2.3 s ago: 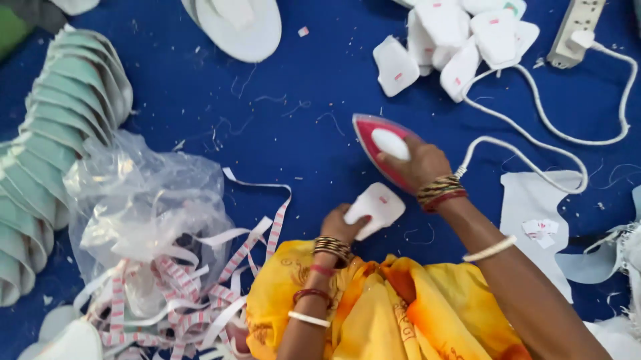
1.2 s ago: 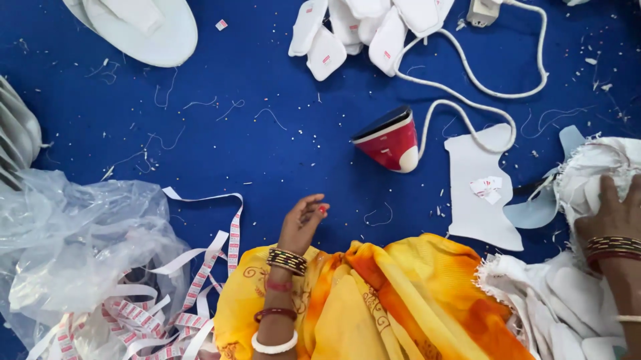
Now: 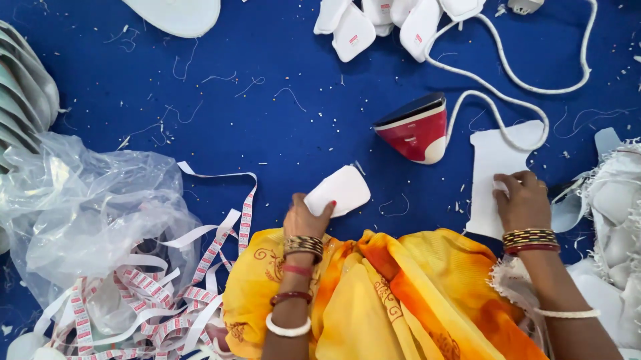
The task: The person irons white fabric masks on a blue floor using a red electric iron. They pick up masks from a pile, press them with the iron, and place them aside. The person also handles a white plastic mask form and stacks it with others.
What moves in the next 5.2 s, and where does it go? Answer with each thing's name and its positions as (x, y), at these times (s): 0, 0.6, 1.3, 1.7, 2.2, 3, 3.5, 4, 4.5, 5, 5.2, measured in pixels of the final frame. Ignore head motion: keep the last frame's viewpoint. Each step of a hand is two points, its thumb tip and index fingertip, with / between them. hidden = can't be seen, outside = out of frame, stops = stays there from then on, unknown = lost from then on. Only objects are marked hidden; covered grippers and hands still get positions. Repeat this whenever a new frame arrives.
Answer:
red electric iron: (414, 130) (414, 130) (414, 130) (414, 130) (414, 130) (372, 159) (361, 167) (373, 175) (390, 111) (407, 129) (407, 129)
white padded fabric piece: (338, 192) (341, 182) (338, 182) (331, 179) (332, 180) (333, 179) (330, 187) (334, 189) (295, 146) outside outside
small red and white label: hidden (508, 184) (366, 190) (349, 173) (344, 174) hidden hidden hidden (297, 127) hidden hidden
frayed white cloth sack: (616, 215) (616, 215) (616, 215) (616, 215) (616, 215) (616, 215) (616, 215) (616, 215) (616, 215) (616, 215) outside
left hand: (334, 202)/(308, 192) (354, 201)/(337, 184) (351, 199)/(332, 181) (350, 199)/(340, 178) (348, 198)/(343, 175) (348, 198)/(345, 176) (345, 198)/(328, 185) (347, 199)/(321, 185) (302, 149)/(293, 150) (320, 96)/(320, 81) (316, 175)/(318, 163)
right hand: (498, 189)/(499, 177) (508, 188)/(523, 184) (367, 190)/(368, 182) (353, 167)/(350, 161) (390, 170)/(417, 158) (342, 166)/(370, 160) (335, 175)/(361, 168) (345, 185)/(368, 172) (387, 143)/(402, 122) (489, 173)/(491, 152) (592, 193)/(608, 165)

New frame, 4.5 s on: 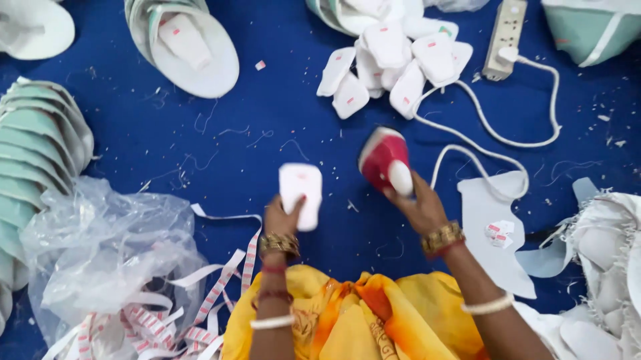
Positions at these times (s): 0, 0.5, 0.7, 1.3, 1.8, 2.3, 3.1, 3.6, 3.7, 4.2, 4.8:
red electric iron: (386, 163) (402, 179) (402, 179) (402, 179) (402, 179) (402, 179) (402, 179) (402, 179) (402, 179) (387, 172) (370, 203)
white padded fabric piece: (301, 195) (392, 19) (392, 19) hidden hidden hidden hidden hidden hidden hidden hidden
white padded fabric piece with green logo: hidden hidden hidden (509, 259) (360, 241) (341, 224) (338, 224) stops
frayed white cloth sack: (607, 255) (607, 255) outside (590, 240) stops
left hand: (306, 196)/(298, 196) (323, 150)/(322, 137) (320, 220)/(321, 209) (350, 245)/(358, 238) (361, 249)/(355, 226) (348, 248)/(341, 221) (350, 242)/(342, 226) (348, 241)/(345, 220) (348, 241)/(346, 221) (347, 242)/(346, 223) (347, 241)/(341, 221)
right hand: (384, 192)/(397, 172) (483, 218)/(482, 198) (585, 237)/(594, 210) (508, 265)/(514, 243) (386, 288)/(385, 277) (495, 236)/(498, 230) (354, 228)/(353, 224) (352, 215)/(352, 210) (363, 223)/(367, 216) (385, 186)/(397, 171) (338, 204)/(365, 202)

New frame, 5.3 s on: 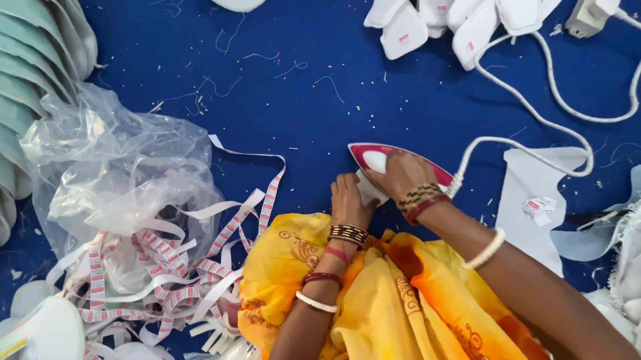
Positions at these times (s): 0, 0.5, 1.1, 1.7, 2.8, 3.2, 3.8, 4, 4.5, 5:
red electric iron: (397, 170) (403, 175) (465, 135) (471, 143) stops
white padded fabric piece with green logo: (372, 187) (368, 187) (428, 21) stops
white padded fabric piece: hidden hidden hidden outside (606, 275) (378, 199) (382, 175) stops
small red and white label: hidden hidden hidden hidden hidden hidden hidden hidden (529, 208) (399, 186)
left hand: (376, 201)/(358, 178) (375, 202)/(351, 177) (397, 27)/outside (368, 193)/(370, 181) (382, 200)/(382, 186) (383, 207)/(381, 196) (381, 196)/(373, 168) (381, 198)/(376, 172) (379, 197)/(375, 172) (382, 199)/(378, 178)
right hand: (366, 169)/(394, 168) (374, 178)/(398, 171) (466, 161)/(478, 152) (623, 272)/outside (613, 273)/(625, 243) (490, 211)/(492, 203) (550, 209)/(552, 207) (546, 217)/(550, 208) (533, 207)/(538, 205) (403, 188)/(404, 188)

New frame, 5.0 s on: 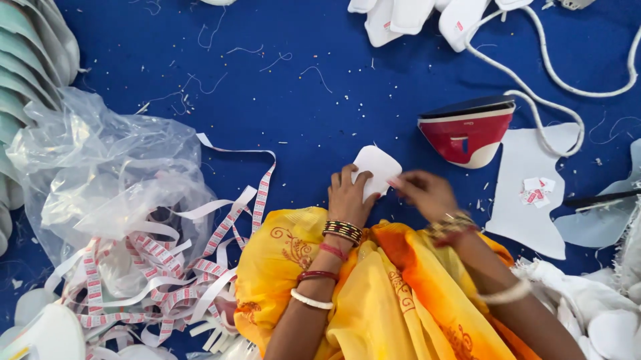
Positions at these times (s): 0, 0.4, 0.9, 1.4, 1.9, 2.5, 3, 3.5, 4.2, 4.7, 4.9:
red electric iron: (468, 132) (468, 132) (468, 132) (405, 159) (403, 142) (396, 161) (411, 101) (466, 144) stops
white padded fabric piece: (376, 171) (368, 169) (372, 170) (370, 172) (376, 173) (370, 182) (340, 150) outside hidden hidden hidden
white padded fabric piece: hidden hidden hidden hidden hidden hidden hidden hidden (625, 308) (366, 198) (365, 181)
small red and white label: (393, 182) (376, 164) (372, 164) (375, 165) (378, 165) (361, 148) (347, 134) hidden hidden hidden hidden
left hand: (376, 197)/(371, 174) (374, 196)/(373, 166) (374, 195)/(371, 166) (373, 198)/(372, 166) (377, 196)/(363, 179) (378, 196)/(351, 176) (342, 153)/(320, 133) (377, 110)/(379, 93) (368, 193)/(367, 181) (368, 186)/(369, 175) (368, 180)/(354, 164)
right hand: (397, 184)/(399, 184) (379, 163)/(386, 161) (449, 168)/(487, 161) (384, 154)/(418, 145) (372, 148)/(402, 142) (367, 163)/(392, 154) (407, 125)/(433, 111) (479, 189)/(496, 168) (623, 329)/(606, 269) (418, 218)/(415, 205) (510, 202)/(514, 190)

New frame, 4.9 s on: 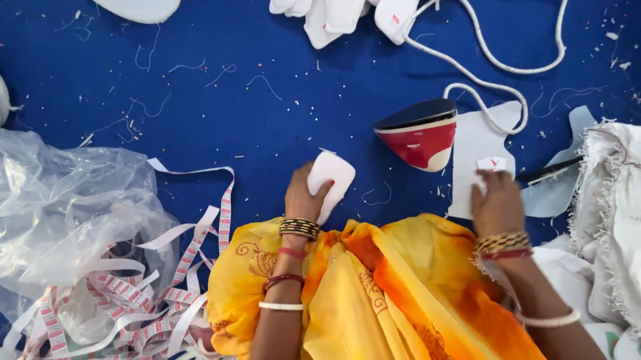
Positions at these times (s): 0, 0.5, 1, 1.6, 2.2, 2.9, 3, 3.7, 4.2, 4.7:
red electric iron: (419, 135) (419, 135) (419, 135) (419, 135) (361, 140) (341, 164) (342, 166) (337, 153) (400, 114) (407, 119)
white padded fabric piece: (330, 184) (331, 179) (328, 176) (327, 173) (328, 177) (325, 187) (323, 187) (329, 188) (336, 13) (336, 13)
small red and white label: hidden (494, 175) (338, 184) (328, 167) (328, 172) hidden hidden hidden hidden hidden
left hand: (332, 183)/(317, 169) (337, 199)/(320, 172) (337, 196)/(318, 178) (335, 194)/(326, 170) (337, 196)/(327, 171) (332, 195)/(313, 184) (333, 194)/(309, 180) (334, 196)/(305, 181) (296, 30)/(271, 10) (329, 194)/(328, 182)
right hand: (470, 187)/(473, 175) (501, 178)/(500, 177) (341, 184)/(345, 182) (358, 181)/(370, 171) (347, 140)/(370, 128) (317, 167)/(342, 153) (316, 170)/(341, 156) (321, 152)/(344, 134) (395, 143)/(411, 119) (545, 283)/(546, 260)

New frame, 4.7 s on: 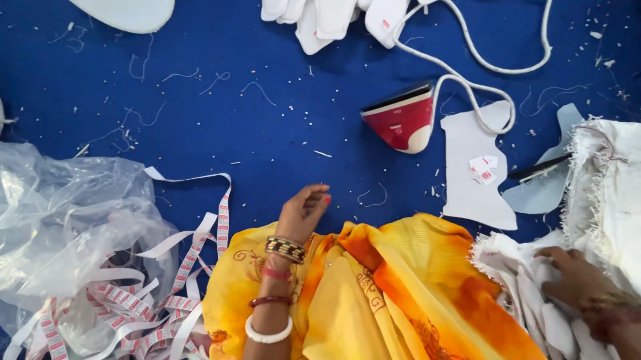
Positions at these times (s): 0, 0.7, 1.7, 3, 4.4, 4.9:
red electric iron: (402, 119) (402, 119) (402, 119) (387, 113) (336, 149) (334, 144)
white padded fabric piece: hidden (341, 185) (329, 171) (329, 174) (323, 183) (324, 184)
small red and white label: hidden hidden (339, 181) (329, 166) hidden hidden
left hand: (326, 200)/(326, 188) (331, 203)/(330, 189) (335, 203)/(333, 182) (335, 205)/(329, 169) (331, 194)/(304, 177) (328, 194)/(301, 174)
right hand: (544, 284)/(543, 261) (387, 222)/(376, 210) (344, 181)/(345, 173) (388, 137)/(395, 121) (307, 155)/(334, 145) (315, 142)/(341, 130)

